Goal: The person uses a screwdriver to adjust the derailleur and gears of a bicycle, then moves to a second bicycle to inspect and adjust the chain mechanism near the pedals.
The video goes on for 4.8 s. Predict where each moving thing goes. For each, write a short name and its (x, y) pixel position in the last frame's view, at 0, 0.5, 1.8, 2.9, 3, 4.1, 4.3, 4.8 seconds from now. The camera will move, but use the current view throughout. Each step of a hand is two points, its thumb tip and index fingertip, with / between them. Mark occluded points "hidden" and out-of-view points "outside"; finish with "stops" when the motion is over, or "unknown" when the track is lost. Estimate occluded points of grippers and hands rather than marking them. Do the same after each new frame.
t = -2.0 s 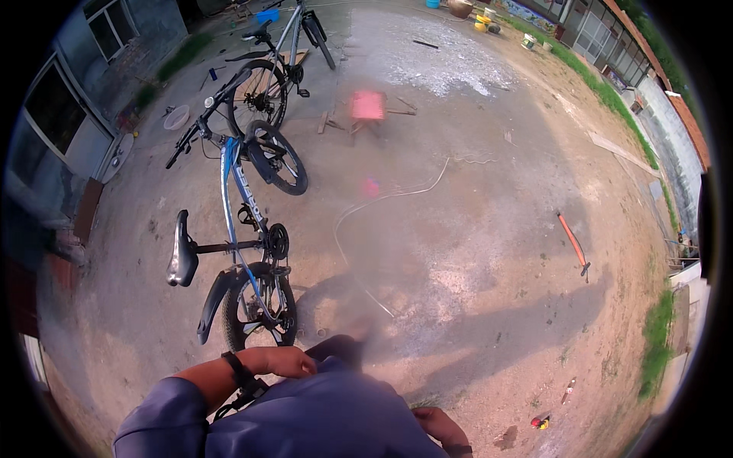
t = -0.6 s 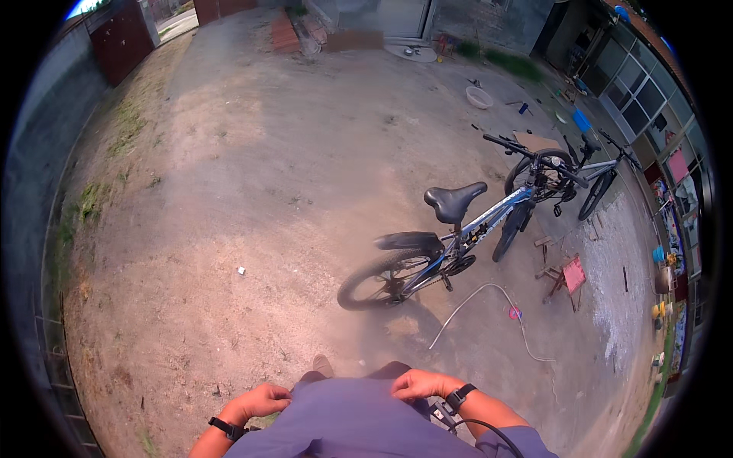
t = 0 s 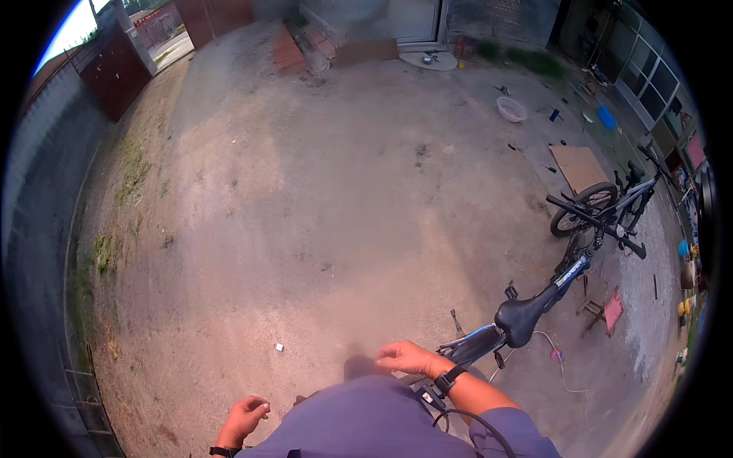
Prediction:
screwdriver with green and yellow handle: (549, 168) (549, 168) (549, 168) (549, 168) (549, 168) (531, 111) (531, 108) (515, 108)
left hand: (265, 406)/(266, 406) (265, 227)/(261, 230) (475, 75)/(472, 76) (486, 81)/(483, 80) (485, 82)/(481, 81) (558, 99)/(556, 102) (563, 96)/(561, 98) (553, 92)/(549, 89)
right hand: (378, 363)/(375, 360) (429, 226)/(429, 232) (536, 149)/(533, 155) (529, 157)/(532, 164) (528, 158)/(532, 165) (560, 106)/(556, 109) (559, 92)/(558, 98) (544, 87)/(540, 89)

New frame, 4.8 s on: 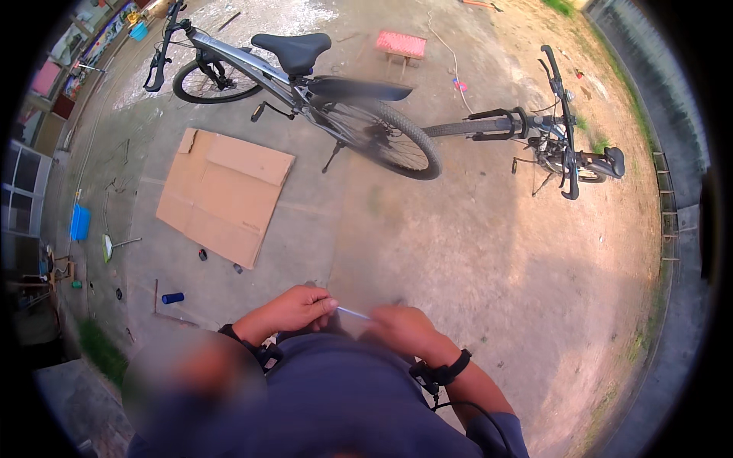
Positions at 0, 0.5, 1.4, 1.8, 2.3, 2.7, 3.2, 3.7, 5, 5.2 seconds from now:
screwdriver with green and yellow handle: (366, 317) (439, 328) (418, 268) (422, 261) stops
left hand: (334, 303)/(330, 315) (416, 311)/(406, 316) (349, 153)/(347, 157) (349, 146)/(347, 149) (348, 145)/(345, 146) stops
right hand: (369, 326)/(377, 327) (454, 342)/(459, 335) (415, 277)/(416, 278) stops

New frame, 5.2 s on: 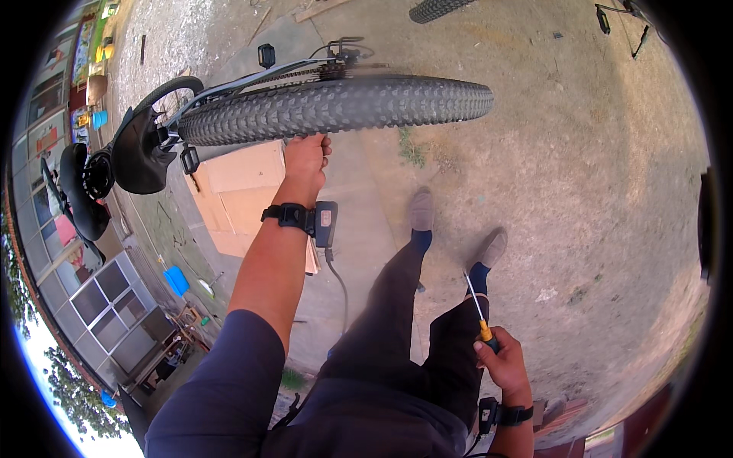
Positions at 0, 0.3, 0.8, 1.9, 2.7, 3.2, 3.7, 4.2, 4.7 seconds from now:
screwdriver with green and yellow handle: (484, 330) (484, 329) (485, 330) (484, 328) (485, 329) (498, 315) (519, 326) (399, 364) (258, 332)
left hand: (323, 131)/(320, 134) (322, 129)/(322, 134) (321, 130)/(323, 136) (323, 132)/(317, 137) (321, 130)/(321, 136) (329, 133)/(333, 144) (314, 286)/(317, 283) (348, 354)/(355, 351) (283, 333)/(291, 330)
right hand: (475, 345)/(478, 339) (475, 345)/(479, 339) (475, 345)/(479, 339) (475, 343)/(479, 338) (477, 343)/(480, 340) (490, 329)/(492, 326) (510, 348)/(519, 333) (403, 379)/(420, 365) (263, 346)/(262, 332)

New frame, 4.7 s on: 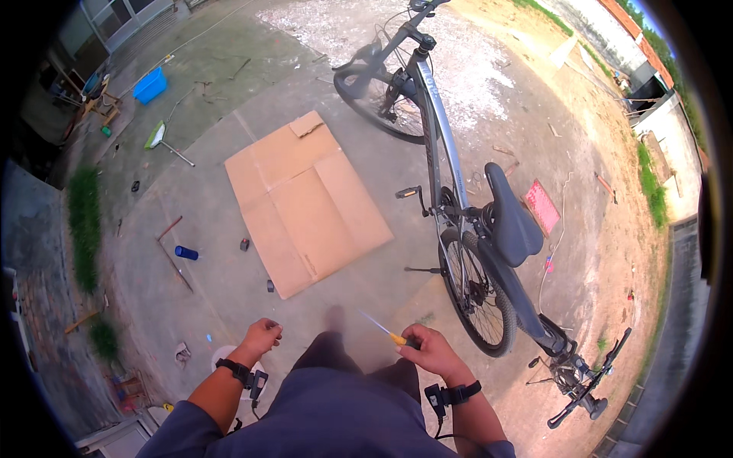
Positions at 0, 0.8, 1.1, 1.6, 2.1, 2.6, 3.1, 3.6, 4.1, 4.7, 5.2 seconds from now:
screwdriver with green and yellow handle: (397, 339) (308, 183) (288, 164) (196, 128) (207, 68) (259, 15) outside (426, 8) (472, 36) (545, 121) (567, 168)
left hand: (281, 327)/(278, 329) (314, 188)/(324, 197) (292, 149)/(299, 160) (202, 122)/(204, 128) (210, 66)/(210, 71) (256, 14)/(258, 18) outside (422, 3)/(425, 7) (473, 31)/(474, 35) (547, 116)/(549, 123) (564, 162)/(563, 171)
right hand: (399, 350)/(404, 341) (317, 198)/(313, 181) (321, 168)/(323, 156) (355, 190)/(367, 202) (297, 122)/(301, 138) (303, 60)/(301, 72) (357, 45)/(354, 55) (396, 22)/(393, 34) (434, 44)/(431, 53) (485, 93)/(482, 99) (506, 121)/(505, 122)

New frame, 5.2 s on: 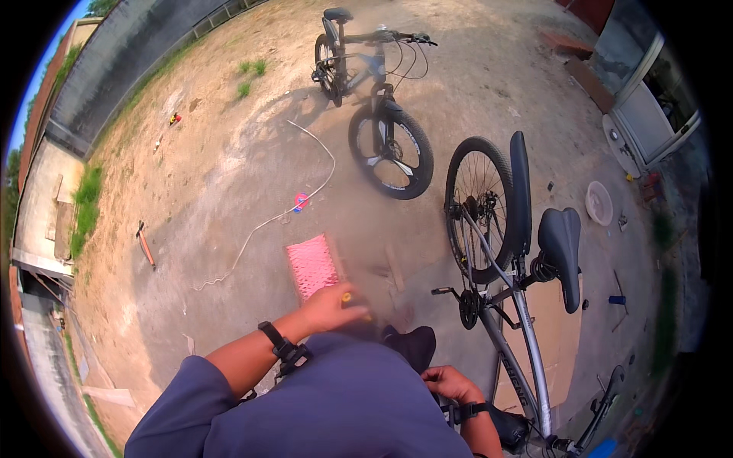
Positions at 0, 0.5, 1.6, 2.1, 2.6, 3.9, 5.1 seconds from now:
screwdriver with green and yellow handle: (349, 299) (423, 199) (367, 32) (374, 64) (365, 59) (364, 72) (405, 29)
blue and black Forever bicycle: (357, 78) (357, 78) (357, 78) (346, 88) (349, 90) (333, 120) (329, 101)
left hand: (363, 311)/(356, 296) (432, 203)/(426, 193) (307, 26)/(308, 35) (331, 13)/(332, 22) (328, 16)/(329, 21) (257, 59)/(256, 66) (244, 60)/(244, 67)
right hand: (421, 386)/(417, 384) (412, 221)/(420, 209) (352, 37)/(366, 39) (363, 65)/(387, 63) (361, 60)/(377, 59) (362, 71)/(373, 70) (403, 30)/(406, 29)

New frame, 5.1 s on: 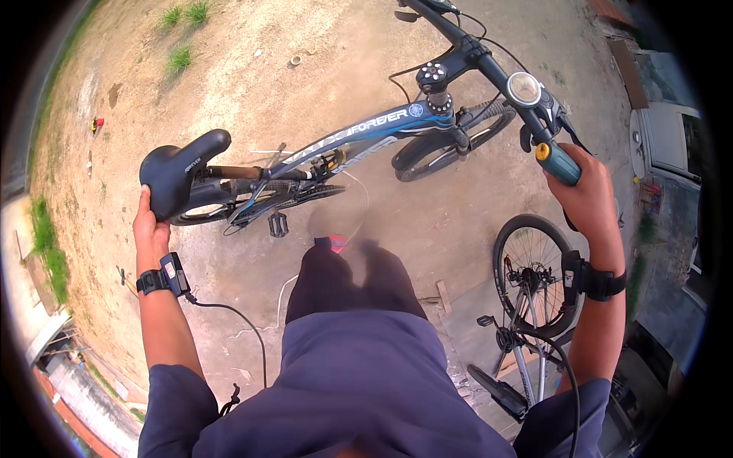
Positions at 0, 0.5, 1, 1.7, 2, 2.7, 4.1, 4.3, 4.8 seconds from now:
screwdriver with green and yellow handle: (559, 165) (586, 155) (592, 133) (609, 123) (600, 121) (397, 316) (373, 322) (379, 323) (393, 362)
blue and black Forever bicycle: (332, 157) (381, 159) (416, 142) (412, 140) (416, 130) (390, 112) (428, 111) stops
left hand: (145, 184)/(154, 184) (189, 207)/(198, 203) (228, 162)/(238, 164) (241, 138)/(253, 140) (233, 137)/(243, 139) (204, 96)/(210, 103) (306, 237)/(308, 228) (318, 234)/(320, 230) (350, 256)/(349, 250)
right hand: (557, 175)/(557, 153) (579, 168)/(584, 149) (588, 143)/(595, 132) (610, 131)/(618, 111) (602, 131)/(610, 115) (390, 318)/(392, 312) (365, 330)/(370, 323) (376, 332)/(380, 327) (387, 369)/(388, 363)

